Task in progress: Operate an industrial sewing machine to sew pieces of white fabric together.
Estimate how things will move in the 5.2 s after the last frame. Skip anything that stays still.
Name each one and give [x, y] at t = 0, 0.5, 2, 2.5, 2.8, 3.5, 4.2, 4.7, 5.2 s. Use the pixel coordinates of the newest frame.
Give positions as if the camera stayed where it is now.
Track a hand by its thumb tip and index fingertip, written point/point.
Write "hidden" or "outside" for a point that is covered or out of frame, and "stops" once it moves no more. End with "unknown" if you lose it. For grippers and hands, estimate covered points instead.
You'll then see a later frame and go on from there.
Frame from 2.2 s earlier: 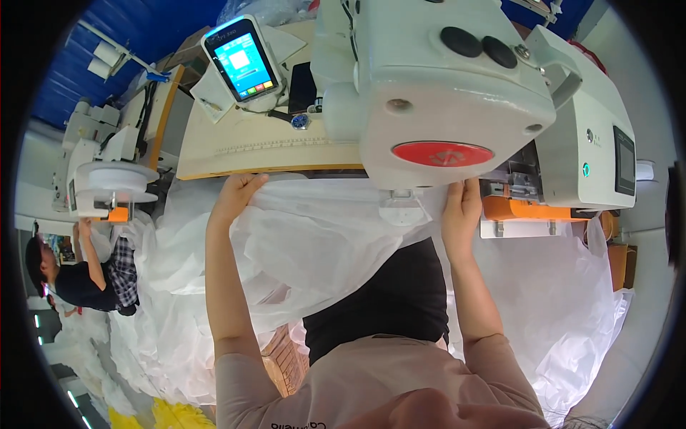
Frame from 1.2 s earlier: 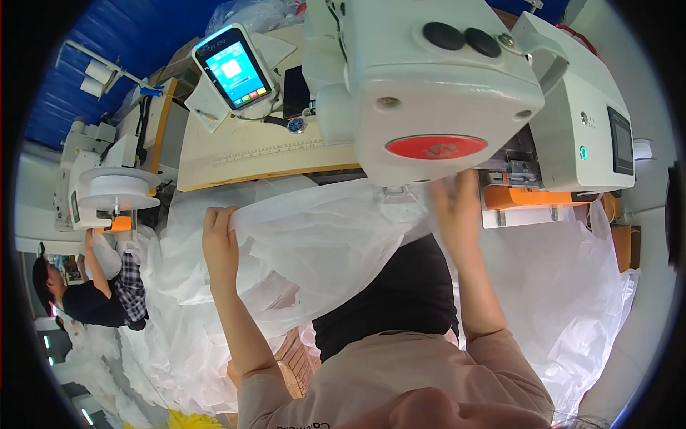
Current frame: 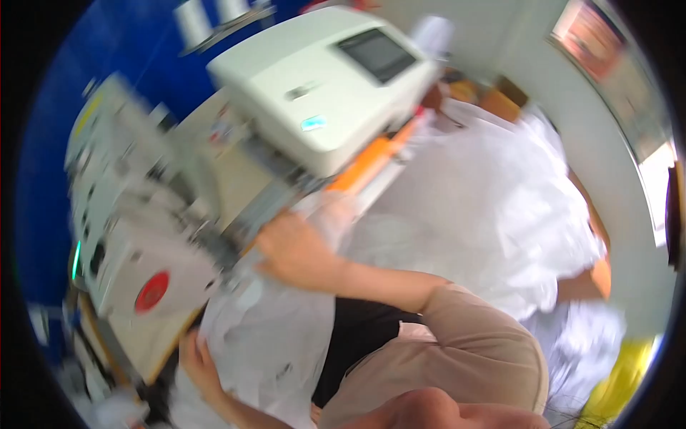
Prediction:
sheer white fabric piece: [273, 327] [273, 352] [274, 328] [271, 342] [247, 378] [244, 319] [280, 323] hidden hidden
left hand: [197, 340]/[193, 334] [216, 356]/[216, 353] [215, 311]/[207, 304] [228, 345]/[228, 344] [219, 370]/[217, 367] [203, 351]/[198, 337] [214, 331]/[201, 325] outside outside
right hand: [271, 258]/[275, 238] [280, 244]/[284, 231] [331, 172]/[336, 163] [301, 197]/[290, 186] [282, 219]/[282, 205] [335, 217]/[338, 213] [335, 160]/[332, 155] unknown

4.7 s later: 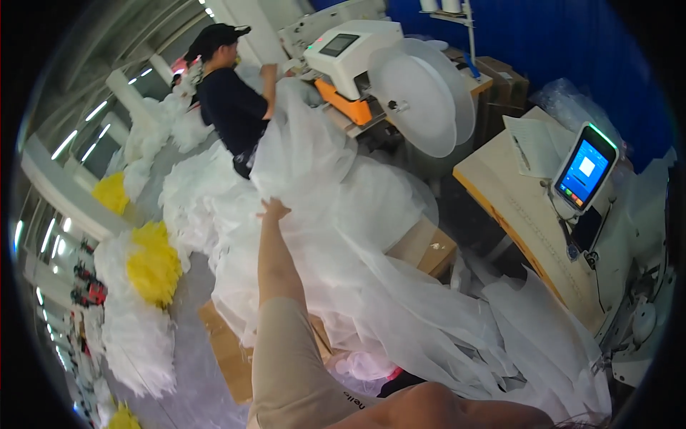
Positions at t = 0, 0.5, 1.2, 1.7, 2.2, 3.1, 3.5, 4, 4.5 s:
sheer white fabric piece: [311, 236] [352, 221] [479, 325] [478, 332] [514, 373] [509, 349] [518, 353] [530, 385] [524, 374]
left hand: [289, 204]/[284, 198] [392, 248]/[389, 249] [408, 315]/[433, 303] [469, 353]/[477, 348] [558, 363]/[567, 361] [523, 256]/[526, 255] [485, 251]/[495, 251] [544, 298]/[550, 299] [548, 301]/[548, 301]

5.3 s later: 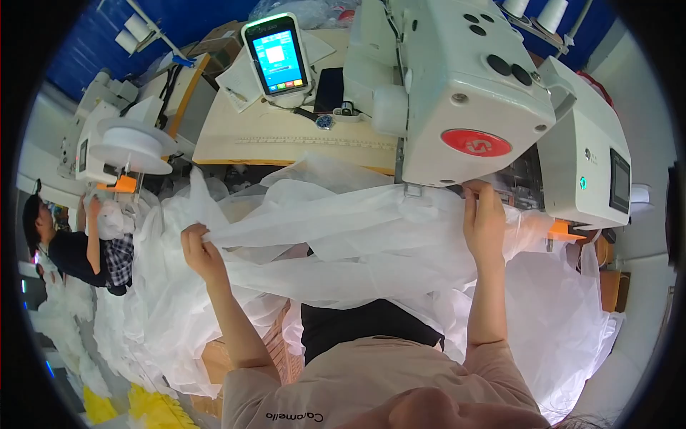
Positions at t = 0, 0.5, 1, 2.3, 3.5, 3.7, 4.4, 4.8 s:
sheer white fabric piece: [359, 241] [381, 244] [403, 243] [374, 237] [403, 225] [381, 223] [472, 253] [481, 259]
sheer white fabric piece: hidden hidden hidden hidden hidden [189, 311] [294, 240] [293, 235]
left hand: [208, 231]/[208, 222] [242, 204]/[245, 192] [315, 189]/[324, 187] [266, 229]/[268, 223] [213, 263]/[196, 252] [182, 373]/[179, 373] [383, 265]/[381, 251] [226, 212]/[223, 205]
right hand: [467, 193]/[472, 188] [471, 208]/[474, 201] [525, 212]/[530, 210] [465, 190]/[473, 172] [532, 205]/[542, 196] [530, 195]/[534, 184] [542, 199]/[549, 191] [556, 285]/[557, 272]

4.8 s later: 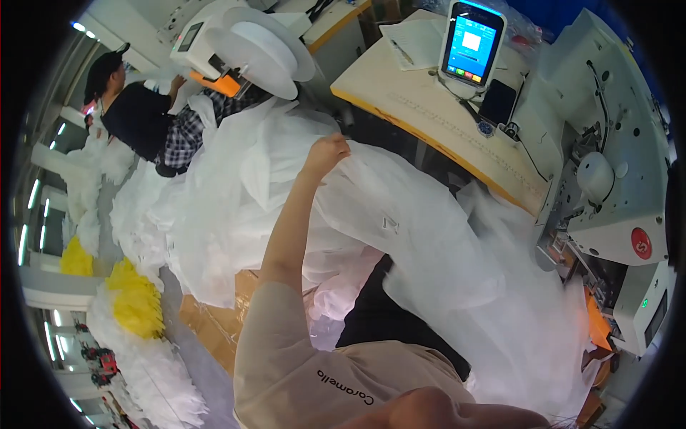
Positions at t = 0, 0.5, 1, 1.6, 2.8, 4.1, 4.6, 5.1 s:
sheer white fabric piece: [525, 322] [535, 349] [535, 349] [535, 349] hidden hidden hidden hidden
sheer white fabric piece: [386, 209] [341, 192] [393, 193] [438, 220] [453, 230] [478, 258] [478, 257] [461, 250]
left hand: [340, 152]/[341, 144] [332, 236]/[327, 226] [443, 248]/[441, 239] [512, 236]/[522, 233] [419, 155]/[438, 141] [483, 197]/[481, 204] [444, 175]/[449, 171] [412, 173]/[421, 168]
right hand: [566, 378]/[573, 367] [374, 238]/[371, 201] [464, 253]/[464, 246] [559, 272]/[550, 278] [570, 255]/[581, 258] [595, 312]/[602, 312] [560, 290]/[567, 296] [563, 259]/[569, 260]

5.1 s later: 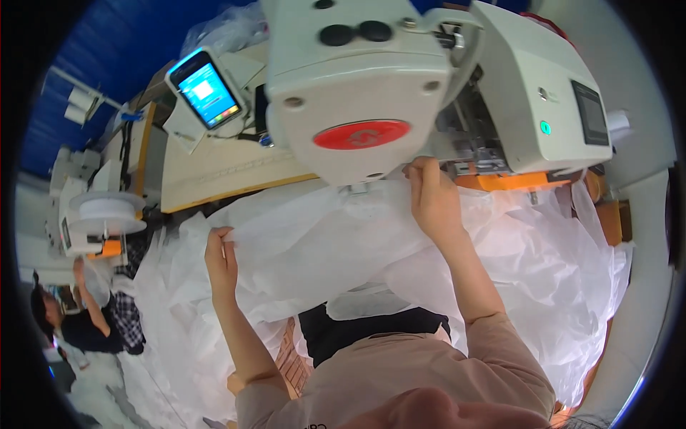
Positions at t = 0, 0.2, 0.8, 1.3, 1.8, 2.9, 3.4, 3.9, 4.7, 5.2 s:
sheer white fabric piece: [327, 247] [314, 245] [382, 242] [355, 233] [321, 238] [381, 236] [369, 228] [408, 204] [472, 251] [492, 252]
sheer white fabric piece: hidden hidden hidden hidden hidden hidden hidden [209, 298] [209, 285] [291, 271]
left hand: [229, 240]/[230, 231] [216, 239]/[220, 231] [285, 205]/[297, 194] [275, 198]/[273, 191] [248, 231]/[245, 227] [264, 215]/[272, 207] [252, 238]/[234, 228] [254, 264]/[248, 257] [230, 304]/[219, 271] [309, 249]/[318, 235]
right hand: [404, 178]/[411, 173] [398, 183]/[403, 178] [491, 195]/[492, 192] [487, 169]/[495, 162] [426, 153]/[429, 144] [499, 187]/[502, 189] [489, 165]/[494, 157] [515, 161]/[515, 155] [574, 259]/[584, 255] [367, 252]/[362, 228]

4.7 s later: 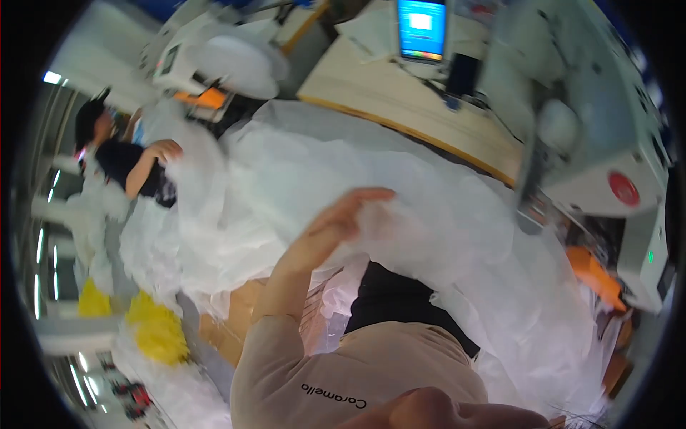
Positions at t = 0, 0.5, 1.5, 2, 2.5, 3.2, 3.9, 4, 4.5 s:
sheer white fabric piece: [525, 311] [560, 321] [560, 321] [538, 340] [584, 364] [605, 360] hidden hidden hidden
sheer white fabric piece: [354, 193] [454, 233] [468, 237] [456, 236] [428, 232] [513, 259] [488, 254] [472, 248] [469, 238]
left hand: [362, 225]/[379, 188] [479, 225]/[496, 220] [471, 183]/[470, 184] [409, 189]/[401, 180] [372, 163]/[370, 162] [454, 172]/[471, 171] [457, 170]/[468, 168] [424, 166]/[434, 161] [354, 148]/[363, 139]
right hand: [591, 371]/[598, 374] [514, 258]/[522, 237] [543, 223]/[550, 214] [504, 326]/[513, 314] [589, 339]/[599, 331] [587, 273]/[594, 266] [519, 420]/[529, 428] [477, 412]/[487, 411] [568, 253]/[574, 245]

